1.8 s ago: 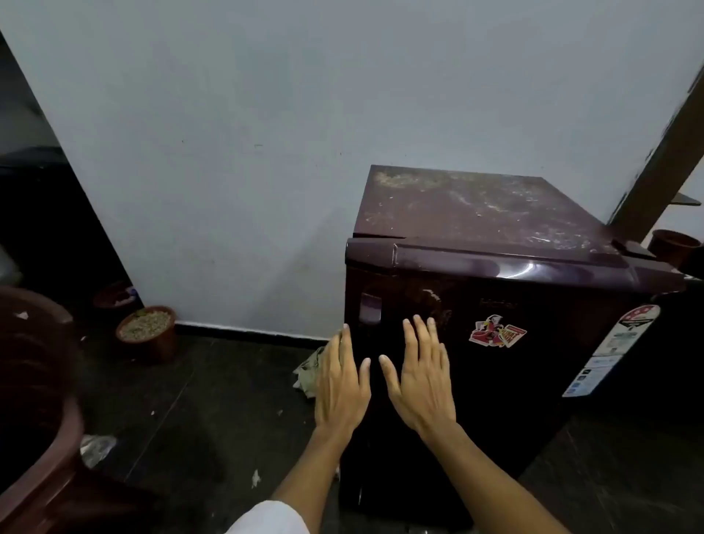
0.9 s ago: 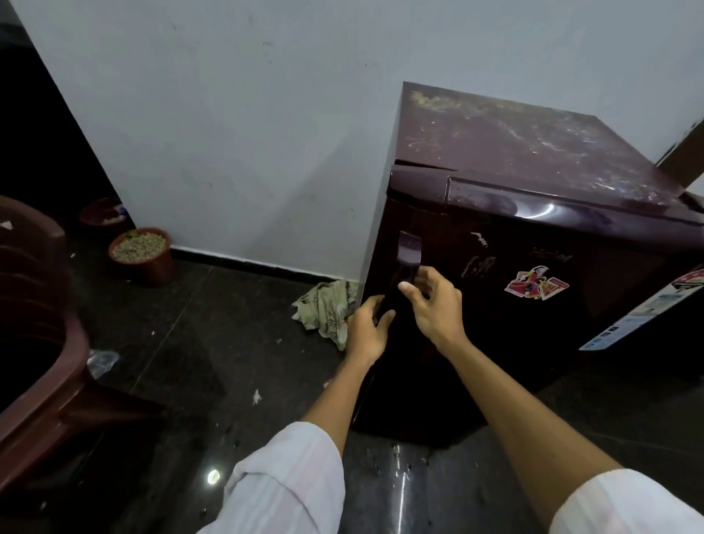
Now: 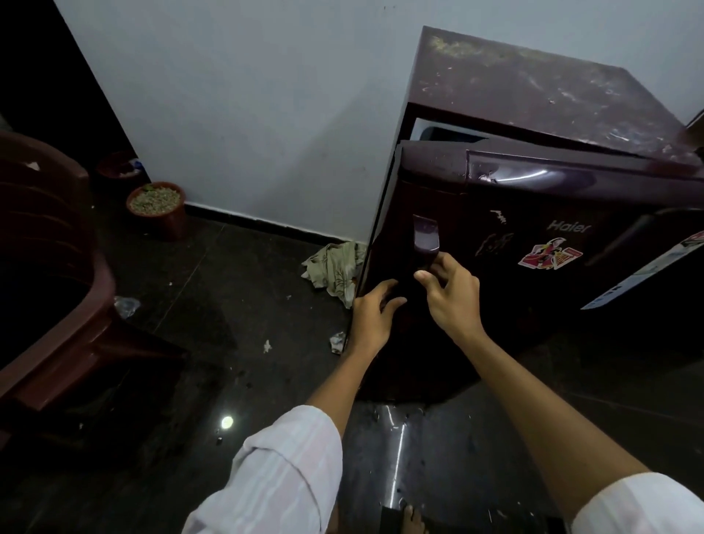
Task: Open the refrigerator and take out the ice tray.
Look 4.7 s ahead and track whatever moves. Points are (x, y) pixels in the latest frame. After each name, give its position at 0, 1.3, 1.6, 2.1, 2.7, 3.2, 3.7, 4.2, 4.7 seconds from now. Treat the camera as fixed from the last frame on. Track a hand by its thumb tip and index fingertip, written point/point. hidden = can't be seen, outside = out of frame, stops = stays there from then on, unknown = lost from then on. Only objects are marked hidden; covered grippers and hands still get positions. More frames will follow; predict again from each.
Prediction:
maroon refrigerator door: (517, 264) (552, 327) (578, 341) (628, 375) (651, 383) (646, 381) (663, 378) stops
left hand: (402, 297)/(394, 280) outside/(578, 517) outside outside outside outside outside (614, 496)/(591, 431) (518, 355)/(499, 304)
right hand: (418, 271)/(420, 256) outside/(643, 504) outside outside outside outside outside (613, 506)/(650, 465) (520, 361)/(558, 329)

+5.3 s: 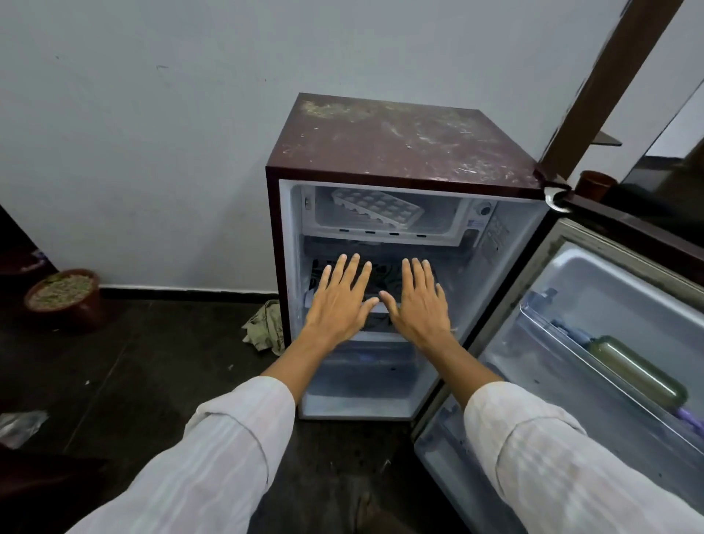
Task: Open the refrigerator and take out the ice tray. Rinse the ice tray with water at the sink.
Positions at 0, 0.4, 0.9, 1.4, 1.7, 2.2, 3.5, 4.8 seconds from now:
white plastic ice tray: (377, 207) (377, 207) (380, 209) (379, 227) (390, 254) (408, 319) outside hidden
left hand: (375, 297)/(365, 261) (372, 251)/(361, 226) (359, 225)/(346, 216) (340, 217)/(326, 210) (331, 239)/(331, 236) (354, 290)/(354, 284) outside unknown
right hand: (383, 290)/(409, 261) (389, 244)/(403, 222) (404, 229)/(403, 226) (419, 254)/(417, 250) (434, 282)/(435, 279) (451, 367)/(450, 367) unknown

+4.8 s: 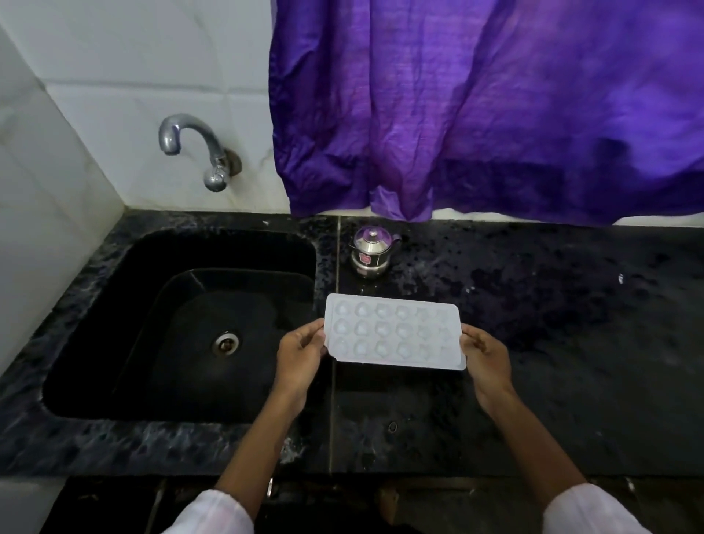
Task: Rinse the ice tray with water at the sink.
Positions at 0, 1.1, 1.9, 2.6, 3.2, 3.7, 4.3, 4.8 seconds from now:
white plastic ice tray: (394, 331) (234, 275) (180, 256) (170, 248) (167, 246) (149, 245) (165, 242) (158, 240)
left hand: (322, 332)/(332, 319) (168, 276)/(171, 270) (104, 260)/(111, 257) (94, 254)/(101, 251) (93, 253)/(99, 249) (82, 254)/(86, 253) (96, 248)/(96, 243) (89, 250)/(92, 247)
right hand: (463, 339)/(457, 328) (282, 214)/(280, 215) (203, 173)/(220, 181) (198, 169)/(221, 179) (197, 167)/(222, 180) (202, 220)/(202, 215) (220, 218)/(216, 211) (217, 212)/(209, 208)

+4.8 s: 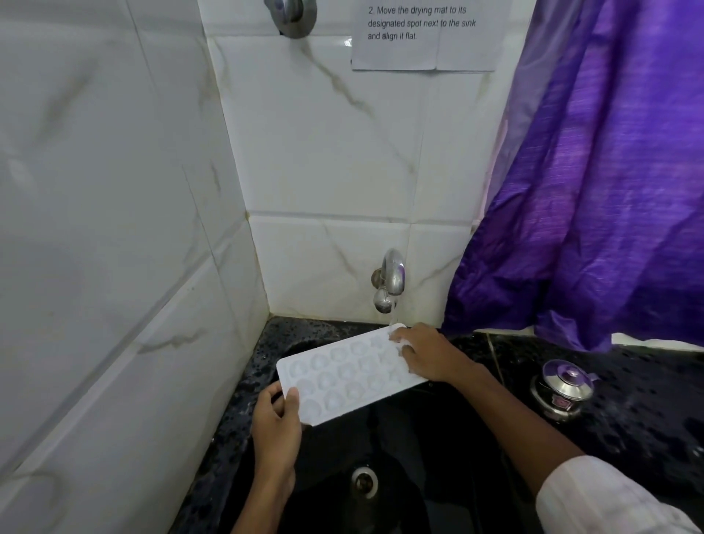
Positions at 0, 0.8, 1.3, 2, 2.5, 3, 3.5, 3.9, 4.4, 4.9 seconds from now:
white plastic ice tray: (350, 374) (341, 366) (339, 365) (334, 357) (338, 362) (337, 362) (340, 370) (344, 380) (353, 404) (359, 404)
left hand: (293, 388)/(290, 382) (284, 392)/(285, 386) (285, 389)/(283, 382) (281, 388)/(277, 381) (288, 391)/(282, 384) (286, 393)/(281, 385) (285, 398)/(279, 389) (287, 412)/(283, 402) (289, 419)/(293, 412) (290, 421)/(297, 410)
right hand: (404, 343)/(390, 335) (401, 336)/(394, 335) (395, 335)/(385, 335) (395, 331)/(389, 323) (387, 353)/(390, 339) (383, 353)/(388, 342) (389, 358)/(392, 354) (398, 355)/(404, 357) (408, 400)/(410, 393) (419, 397)/(427, 401)

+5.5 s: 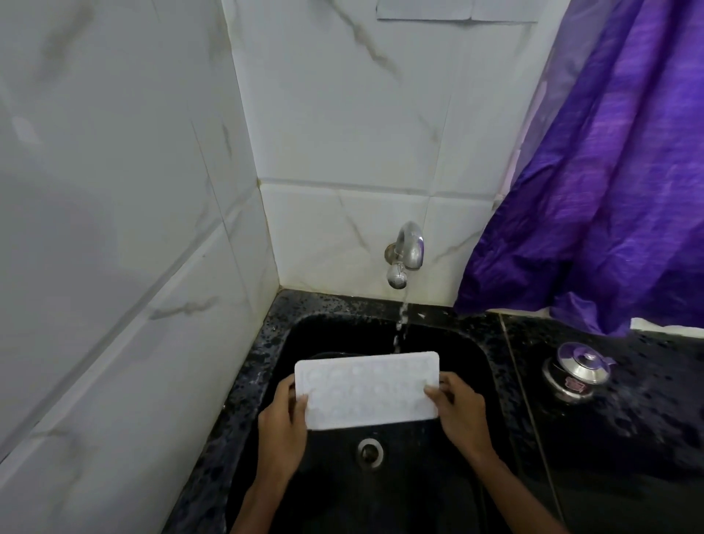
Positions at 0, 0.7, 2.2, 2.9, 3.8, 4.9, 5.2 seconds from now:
white plastic ice tray: (367, 390) (367, 355) (368, 342) (370, 330) (369, 329) (373, 320) (369, 319)
left hand: (304, 392)/(301, 375) (310, 356)/(315, 347) (314, 347)/(317, 333) (313, 336)/(317, 325) (312, 339)/(308, 328) (312, 340)/(308, 331) (309, 335)/(305, 326)
right hand: (428, 388)/(429, 384) (426, 345)/(406, 329) (414, 340)/(395, 316) (409, 326)/(399, 320) (398, 329)/(400, 319) (409, 343)/(409, 321) (402, 340)/(405, 321)

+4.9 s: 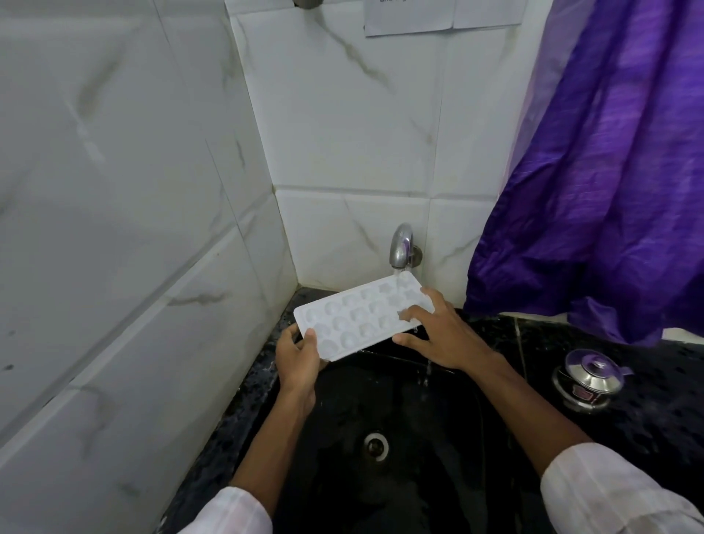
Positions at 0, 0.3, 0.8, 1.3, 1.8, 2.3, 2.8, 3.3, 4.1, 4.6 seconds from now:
white plastic ice tray: (365, 316) (362, 315) (365, 345) (374, 345) (393, 355) (389, 356) (380, 339) (382, 337) (383, 320) (383, 317)
left hand: (307, 331)/(306, 323) (305, 327)/(304, 319) (304, 349)/(305, 340) (310, 350)/(313, 344) (316, 360)/(321, 343) (330, 351)/(335, 339) (326, 335)/(333, 328) (327, 335)/(333, 325) (326, 322)/(334, 314) (327, 319)/(335, 312)
right hand: (396, 338)/(402, 318) (391, 336)/(398, 318) (426, 328)/(431, 320) (444, 348)/(442, 349) (468, 362)/(461, 351) (454, 345)/(461, 332) (393, 328)/(391, 318) (389, 330)/(394, 316) (388, 327)/(396, 314) (389, 318)/(392, 314)

